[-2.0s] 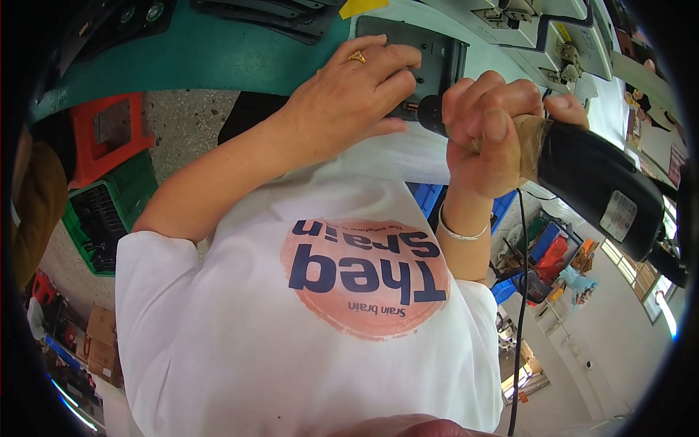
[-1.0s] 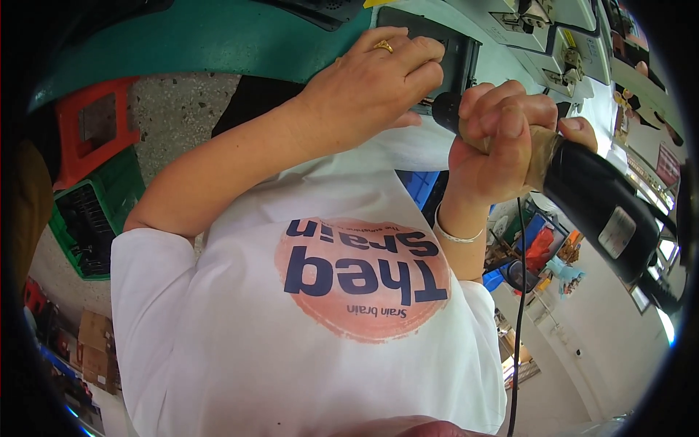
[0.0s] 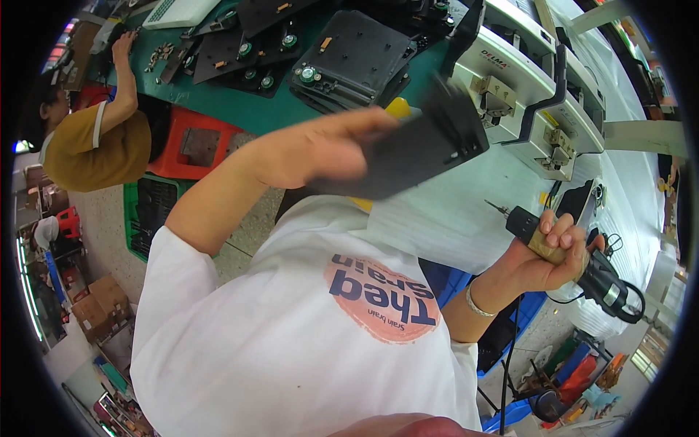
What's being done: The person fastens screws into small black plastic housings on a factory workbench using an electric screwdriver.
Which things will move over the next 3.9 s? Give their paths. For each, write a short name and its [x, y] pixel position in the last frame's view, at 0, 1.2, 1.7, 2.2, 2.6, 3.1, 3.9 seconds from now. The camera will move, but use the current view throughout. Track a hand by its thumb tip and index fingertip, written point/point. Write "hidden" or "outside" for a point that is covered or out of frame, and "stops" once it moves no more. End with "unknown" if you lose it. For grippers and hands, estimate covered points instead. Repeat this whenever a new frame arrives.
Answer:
black electric screwdriver with taped grip: [573, 260] [514, 182] [473, 124] [498, 152] [578, 209] [600, 152] [587, 118]
black plastic housing plate: [406, 151] [363, 65] [358, 63] [347, 66] stops
black plastic housing plate: [273, 11] [273, 11] [273, 11] [273, 11] outside outside [428, 169]
left hand: [370, 170]/[411, 133] [324, 36]/[326, 23] [334, 46]/[320, 28] [304, 28]/outside [287, 24]/outside [287, 25]/outside [408, 205]/[452, 149]
right hand: [579, 248]/[604, 234] [475, 169]/[499, 115] [408, 127]/[421, 104] [446, 148]/[466, 112] [576, 200]/[596, 153] [581, 119]/[610, 102] [551, 70]/[581, 55]

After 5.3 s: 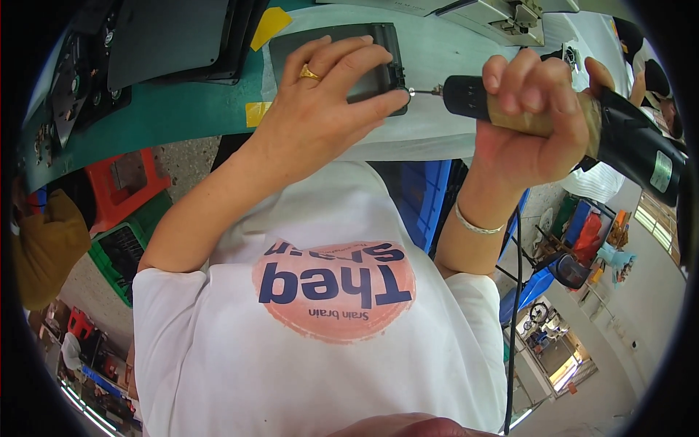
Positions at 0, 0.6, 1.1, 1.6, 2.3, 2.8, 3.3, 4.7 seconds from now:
black electric screwdriver with taped grip: [590, 123] [575, 103] [571, 99] [573, 103] [567, 104] [570, 108] [568, 106] [573, 58]
left hand: [365, 120]/[394, 100] [358, 122]/[396, 107] [358, 128]/[396, 115] [356, 125]/[394, 110] [356, 124]/[393, 109] unknown
right hand: [572, 96]/[592, 54] [542, 69]/[564, 29] [540, 66]/[561, 31] [546, 71]/[568, 33] [539, 75]/[570, 34] [539, 79]/[576, 41] [522, 72]/[564, 31] [528, 23]/outside

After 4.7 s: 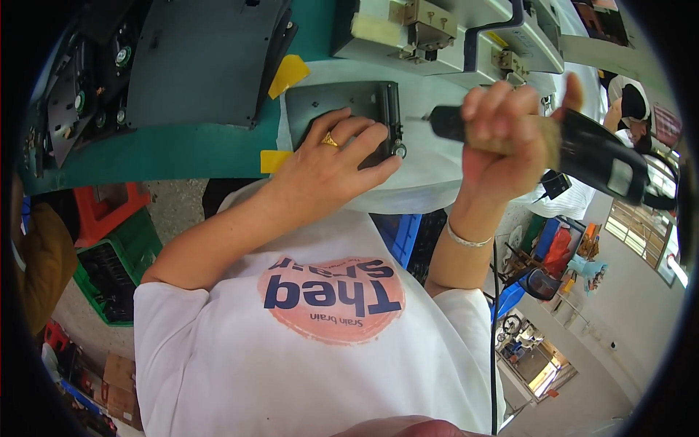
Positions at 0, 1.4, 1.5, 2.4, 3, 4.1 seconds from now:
black electric screwdriver with taped grip: [552, 142] [580, 129] [560, 165] [526, 189] [520, 184] [579, 186]
left hand: [362, 172]/[393, 162] [364, 161]/[381, 140] [363, 158]/[386, 143] [359, 157]/[393, 147] [362, 161]/[396, 150] [363, 165]/[393, 150]
right hand: [523, 117]/[559, 71] [559, 102]/[571, 64] [531, 137]/[556, 92] [493, 164]/[535, 128] [473, 149]/[524, 120] [583, 162]/[598, 149]

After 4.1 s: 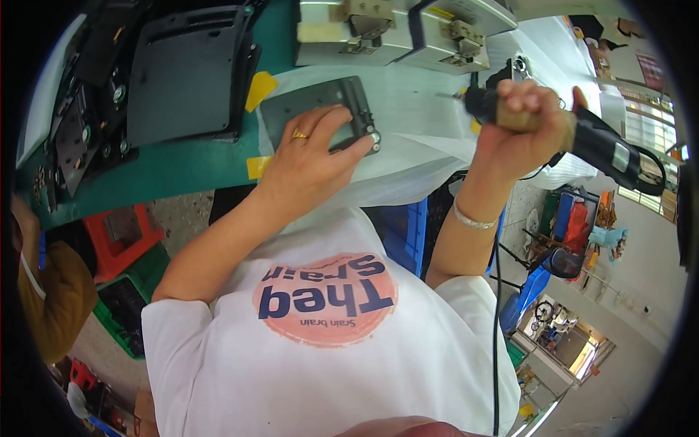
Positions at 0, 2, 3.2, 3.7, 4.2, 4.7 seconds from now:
black electric screwdriver with taped grip: [559, 129] [555, 101] [459, 122] [421, 115] [428, 105] [493, 149]
left hand: [346, 162]/[369, 141] [333, 167]/[333, 140] [327, 162]/[326, 153] stops
right hand: [554, 101]/[567, 86] [543, 84]/[542, 64] [413, 120]/[437, 64] [320, 115]/[380, 60] [340, 125]/[372, 69] [446, 136]/[480, 81]

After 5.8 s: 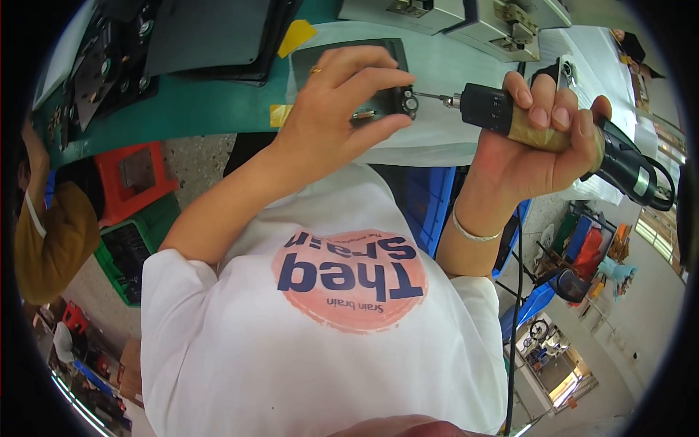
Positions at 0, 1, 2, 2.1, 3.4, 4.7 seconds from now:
black electric screwdriver with taped grip: [568, 133] [554, 139] [481, 110] [463, 96] [521, 113] [555, 146]
left hand: [390, 119]/[400, 86] [379, 114]/[383, 102] [357, 132]/[354, 106] [358, 131]/[355, 105] [351, 132]/[357, 105] [360, 131]/[375, 68]
right hand: [589, 121]/[580, 120] [538, 110]/[583, 71] [403, 90]/[467, 32] [382, 85]/[444, 12] [475, 87]/[509, 46] [541, 125]/[562, 108]

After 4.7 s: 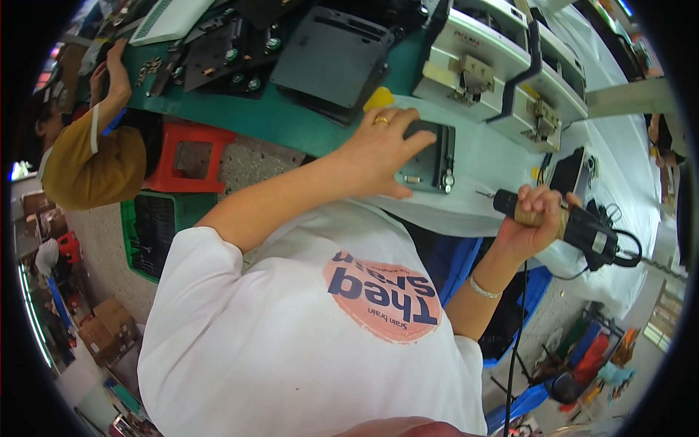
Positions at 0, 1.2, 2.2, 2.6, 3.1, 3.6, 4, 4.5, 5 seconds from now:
black electric screwdriver with taped grip: [562, 222] [559, 212] [554, 213] [557, 212] [494, 169] [444, 120] [446, 117] [442, 121] [461, 130]
black plastic housing plate: [411, 153] [337, 46] [314, 38] [338, 49] [349, 58] [346, 60] [347, 61] [351, 61] [367, 50]
left hand: [406, 188]/[430, 139] [357, 76]/[330, 6] [342, 61]/[305, 9] [353, 58]/[316, 4] [321, 48]/[292, 18] [314, 67]/[298, 38] [312, 104]/[276, 71] [335, 117]/[285, 74] [353, 121]/[307, 71]
right hand: [552, 202]/[572, 189] [542, 190]/[561, 180] [542, 191]/[560, 181] [538, 188]/[561, 178] [455, 168]/[475, 97] [394, 121]/[419, 65] [395, 119]/[421, 62] [389, 124]/[417, 66] [406, 127]/[435, 75]

